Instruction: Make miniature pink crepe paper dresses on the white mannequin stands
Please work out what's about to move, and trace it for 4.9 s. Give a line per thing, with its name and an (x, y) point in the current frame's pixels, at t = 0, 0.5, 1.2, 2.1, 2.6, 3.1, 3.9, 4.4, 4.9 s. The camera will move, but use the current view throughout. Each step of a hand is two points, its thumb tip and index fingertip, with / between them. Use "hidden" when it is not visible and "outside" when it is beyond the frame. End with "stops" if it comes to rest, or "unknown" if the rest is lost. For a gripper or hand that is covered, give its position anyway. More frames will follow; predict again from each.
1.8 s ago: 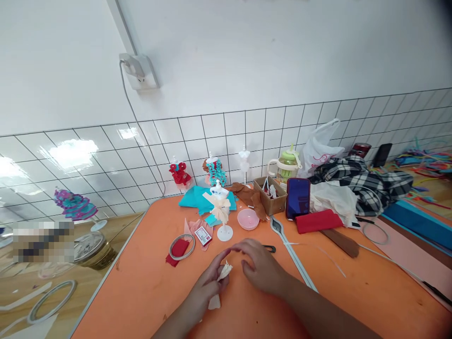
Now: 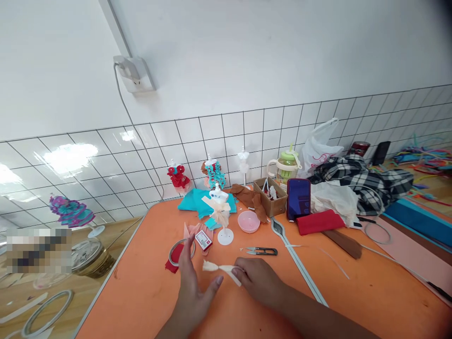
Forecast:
pale pink pleated crepe paper piece: (223, 269) (229, 277) hidden (233, 277) (223, 266) (222, 264) (227, 268) stops
black-handled thread snips: (263, 251) (263, 251) (263, 251) (263, 251) (255, 257) hidden hidden hidden hidden
left hand: (217, 272)/(194, 239) (229, 282)/(228, 293) (229, 278)/(234, 293) (230, 280)/(235, 282) (224, 266)/(227, 277) (222, 266)/(224, 277) (229, 268)/(230, 282) (227, 271)/(227, 286) (228, 272)/(226, 286)
right hand: (233, 269)/(240, 281) (226, 294)/(226, 275) (230, 279)/(226, 278) (236, 276)/(233, 278) (264, 258)/(263, 256) (235, 269)/(238, 275) (230, 274)/(236, 275) stops

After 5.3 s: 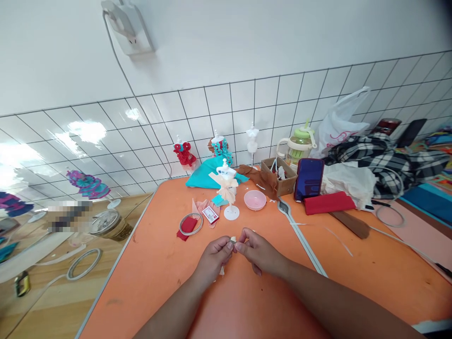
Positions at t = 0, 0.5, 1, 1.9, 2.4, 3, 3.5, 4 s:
pale pink pleated crepe paper piece: (232, 241) (232, 241) (234, 243) (225, 242) (238, 250) (232, 252) (243, 240) (238, 257)
black-handled thread snips: hidden hidden hidden (252, 240) (259, 238) (269, 235) stops
left hand: (235, 242)/(232, 255) (233, 243)/(232, 255) (235, 246)/(235, 257) (234, 249)/(232, 228) (241, 248)/(242, 241) (241, 247)/(232, 243) (238, 247)/(237, 241) (241, 253)/(235, 256)
right hand: (235, 244)/(242, 247) (234, 244)/(242, 246) (233, 244)/(241, 247) (243, 240)/(238, 230) (239, 244)/(239, 245) (237, 241)/(237, 238) (249, 226)/(249, 229) (238, 248)/(235, 248)

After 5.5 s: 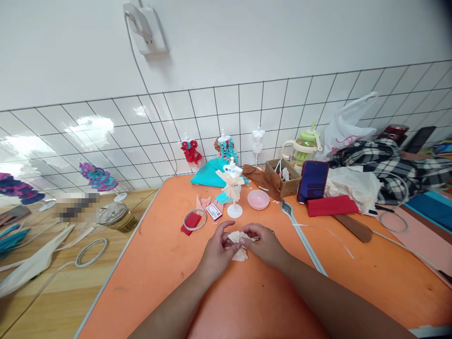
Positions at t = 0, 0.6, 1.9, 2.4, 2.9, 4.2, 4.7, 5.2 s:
pale pink pleated crepe paper piece: (239, 244) (243, 251) (240, 222) (240, 192) (243, 190) (243, 193) (241, 199) (241, 202)
white miniature mannequin stand: (234, 196) (234, 196) (234, 196) (236, 195) (237, 221) (235, 226) stops
left hand: (241, 244)/(235, 224) (241, 242)/(238, 226) (234, 235)/(219, 212) (239, 189)/(238, 179) (232, 190)/(246, 189) (245, 200)/(242, 184) (240, 200)/(245, 191) (241, 204)/(242, 187)
right hand: (243, 239)/(240, 236) (244, 233)/(244, 238) (244, 221)/(238, 217) (243, 193)/(241, 190) (246, 192)/(243, 187) (245, 194)/(243, 190) (243, 199)/(239, 193) (242, 202)/(238, 198)

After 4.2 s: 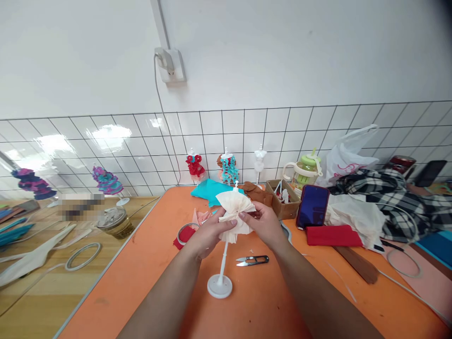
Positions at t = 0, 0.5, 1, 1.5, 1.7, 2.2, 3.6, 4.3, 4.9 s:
pale pink pleated crepe paper piece: (238, 213) (236, 219) (234, 221) (240, 240) (245, 239) (239, 225) (253, 232) (250, 238) (235, 234)
pale pink crepe paper fan: hidden hidden hidden (221, 211) (212, 205) (222, 209) (220, 204) (215, 229) (212, 230)
white miniature mannequin stand: (226, 247) (226, 250) (225, 247) (220, 242) (214, 231) (221, 247) (226, 242) (217, 264) (214, 270)
left hand: (238, 221)/(238, 203) (233, 220)/(240, 211) (234, 225)/(238, 206) (223, 213)/(230, 204) (214, 207)/(219, 197) (221, 212)/(231, 207) (222, 207)/(227, 204) (211, 237)/(223, 224) (216, 242)/(219, 227)
right hand: (239, 214)/(239, 210) (237, 219)/(235, 212) (235, 222)/(233, 217) (241, 239)/(243, 239) (249, 236)/(250, 239) (241, 220)/(234, 218) (256, 224)/(256, 227) (262, 239)/(257, 240) (231, 232)/(227, 223)

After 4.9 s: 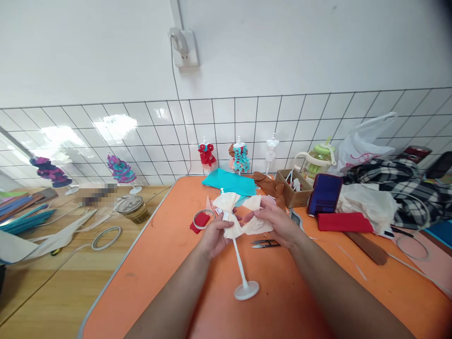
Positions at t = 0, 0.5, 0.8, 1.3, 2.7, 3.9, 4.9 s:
pale pink pleated crepe paper piece: (256, 215) (254, 206) (253, 208) (265, 213) (248, 233) (254, 220) (252, 233)
pale pink crepe paper fan: (229, 213) (231, 210) (242, 209) (252, 200) hidden hidden hidden
white miniature mannequin stand: (236, 247) (242, 238) (246, 239) (241, 239) (253, 253) stops
left hand: (234, 223)/(235, 211) (238, 226)/(237, 207) (247, 224)/(248, 211) (241, 221)/(236, 217) (251, 248)/(251, 248) (256, 226)/(258, 228) (256, 232)/(257, 237)
right hand: (252, 212)/(246, 206) (249, 206)/(243, 207) (241, 215)/(243, 212) (258, 210)/(256, 208) (248, 253)/(245, 239) (256, 233)/(254, 230) (256, 236)/(257, 231)

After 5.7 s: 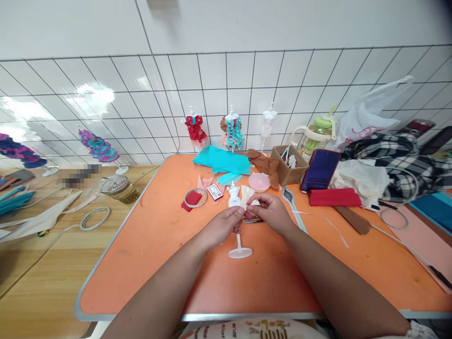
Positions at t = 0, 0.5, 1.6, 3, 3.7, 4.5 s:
pale pink pleated crepe paper piece: (249, 201) hidden (245, 215) (244, 212) (240, 204) (238, 201)
white miniature mannequin stand: (238, 231) (238, 231) (238, 231) (247, 227) (245, 220) (243, 221)
left hand: (246, 209)/(253, 218) (241, 218)/(241, 228) (238, 218)/(236, 230) (245, 215)/(242, 228) (234, 204)/(230, 215) (237, 201)/(234, 213)
right hand: (247, 208)/(248, 206) (241, 226)/(231, 211) (246, 210)/(243, 210) (247, 215)/(240, 208) (253, 218)/(255, 214) (246, 206)/(243, 213)

